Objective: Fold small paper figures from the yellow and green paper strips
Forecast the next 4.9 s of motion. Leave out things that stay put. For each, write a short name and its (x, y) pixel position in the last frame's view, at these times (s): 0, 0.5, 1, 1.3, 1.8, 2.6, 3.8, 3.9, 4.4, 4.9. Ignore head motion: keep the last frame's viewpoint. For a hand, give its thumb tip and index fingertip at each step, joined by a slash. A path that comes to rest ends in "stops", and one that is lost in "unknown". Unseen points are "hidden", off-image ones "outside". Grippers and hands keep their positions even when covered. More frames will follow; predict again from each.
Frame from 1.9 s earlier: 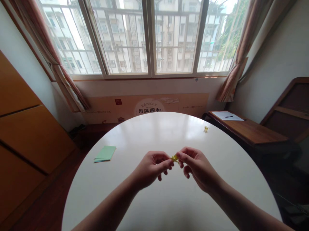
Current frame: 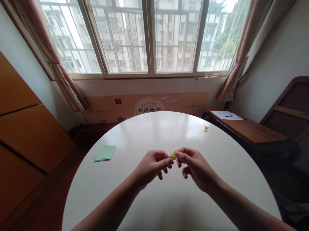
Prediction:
yellow paper crane: (173, 156) (174, 156) (170, 149) (171, 150) (172, 157) (171, 158) (170, 152) (170, 152) (170, 151) (169, 154)
left hand: (175, 161)/(171, 167) (175, 161)/(171, 167) (172, 155)/(168, 161) (174, 156)/(171, 162) (170, 154)/(169, 154) (169, 157)/(169, 159) (169, 151)/(165, 155) (169, 150)/(165, 154) (163, 146)/(163, 150) (169, 152)/(167, 155)
right hand: (174, 154)/(177, 161) (175, 153)/(178, 160) (178, 147)/(175, 150) (172, 155)/(173, 154) (173, 152)/(173, 156) (174, 154)/(173, 157) (173, 156)/(171, 150) (173, 156)/(172, 152) (177, 155)/(176, 157) (176, 155)/(172, 150)

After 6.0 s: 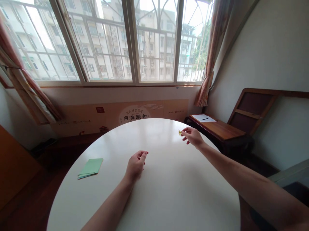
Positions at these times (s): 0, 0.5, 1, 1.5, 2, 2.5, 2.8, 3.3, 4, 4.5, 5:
yellow paper crane: (181, 133) (182, 126) (181, 131) stops
left hand: (146, 153)/(148, 154) (148, 155)/(150, 157) (148, 154)/(149, 158) (148, 155)/(150, 159) (148, 156)/(150, 159) (148, 156)/(150, 159) (147, 156)/(149, 158) (148, 157)/(149, 154) (150, 157)/(146, 149) stops
right hand: (180, 132)/(181, 132) (185, 123)/(185, 121) (184, 126)/(184, 124) (188, 127)/(188, 125) (186, 128)/(186, 127) (185, 126)/(185, 124) (187, 123)/(188, 120) (157, 158)/(157, 146) (154, 156)/(155, 147) unknown

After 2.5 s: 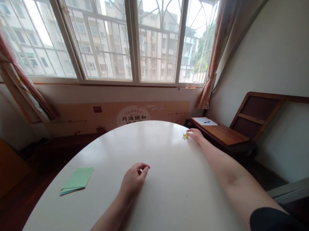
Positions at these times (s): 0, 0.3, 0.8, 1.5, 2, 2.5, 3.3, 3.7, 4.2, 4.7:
left hand: (147, 167)/(150, 170) (147, 166)/(149, 169) (148, 167)/(148, 163) (150, 166)/(145, 157) stops
right hand: (188, 130)/(188, 128) (191, 127)/(192, 124) (157, 168)/(157, 154) (154, 166)/(155, 154) unknown

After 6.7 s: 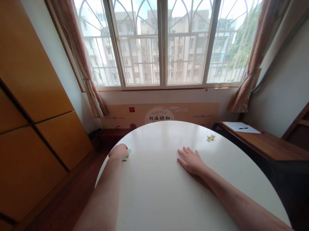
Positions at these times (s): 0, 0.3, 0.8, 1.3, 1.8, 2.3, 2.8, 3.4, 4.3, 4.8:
green paper sheet: (128, 153) (129, 153) (131, 153) (129, 155) (177, 147) (176, 153) (178, 154) (182, 148) (184, 148) (179, 144)

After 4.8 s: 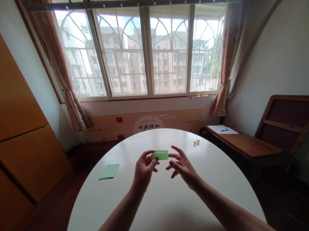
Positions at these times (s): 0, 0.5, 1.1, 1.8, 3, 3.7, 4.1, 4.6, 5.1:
green paper sheet: (161, 155) (166, 160) (169, 168) (172, 173) (172, 184) (175, 172) stops
left hand: (159, 158)/(156, 153) (166, 164)/(162, 157) (167, 165)/(168, 170) (168, 167)/(169, 170) (167, 170)/(167, 171) (172, 175)/(173, 179) stops
right hand: (170, 160)/(171, 148) (170, 161)/(169, 162) (170, 162)/(172, 168) (170, 164)/(172, 169) (168, 173)/(171, 179) (173, 162)/(178, 169) stops

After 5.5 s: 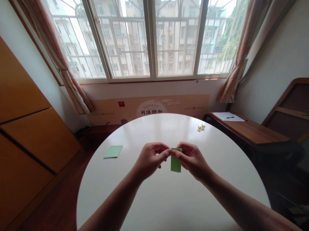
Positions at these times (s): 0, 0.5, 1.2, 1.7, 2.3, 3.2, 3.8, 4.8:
green paper sheet: (176, 160) (173, 159) (171, 158) (171, 156) (170, 152) (172, 160) (157, 141) (172, 143)
left hand: (172, 151)/(172, 155) (171, 151)/(171, 155) (168, 148)/(168, 152) (168, 147)/(168, 151) (166, 145)/(167, 148) (170, 148)/(170, 152) (153, 133)/(151, 136) (165, 145)/(165, 137)
right hand: (173, 151)/(178, 158) (172, 150)/(174, 154) (175, 148)/(178, 153) (174, 147)/(174, 151) (171, 149)/(171, 154) (170, 152)/(171, 155) (174, 146)/(173, 149) (176, 145)/(178, 149)

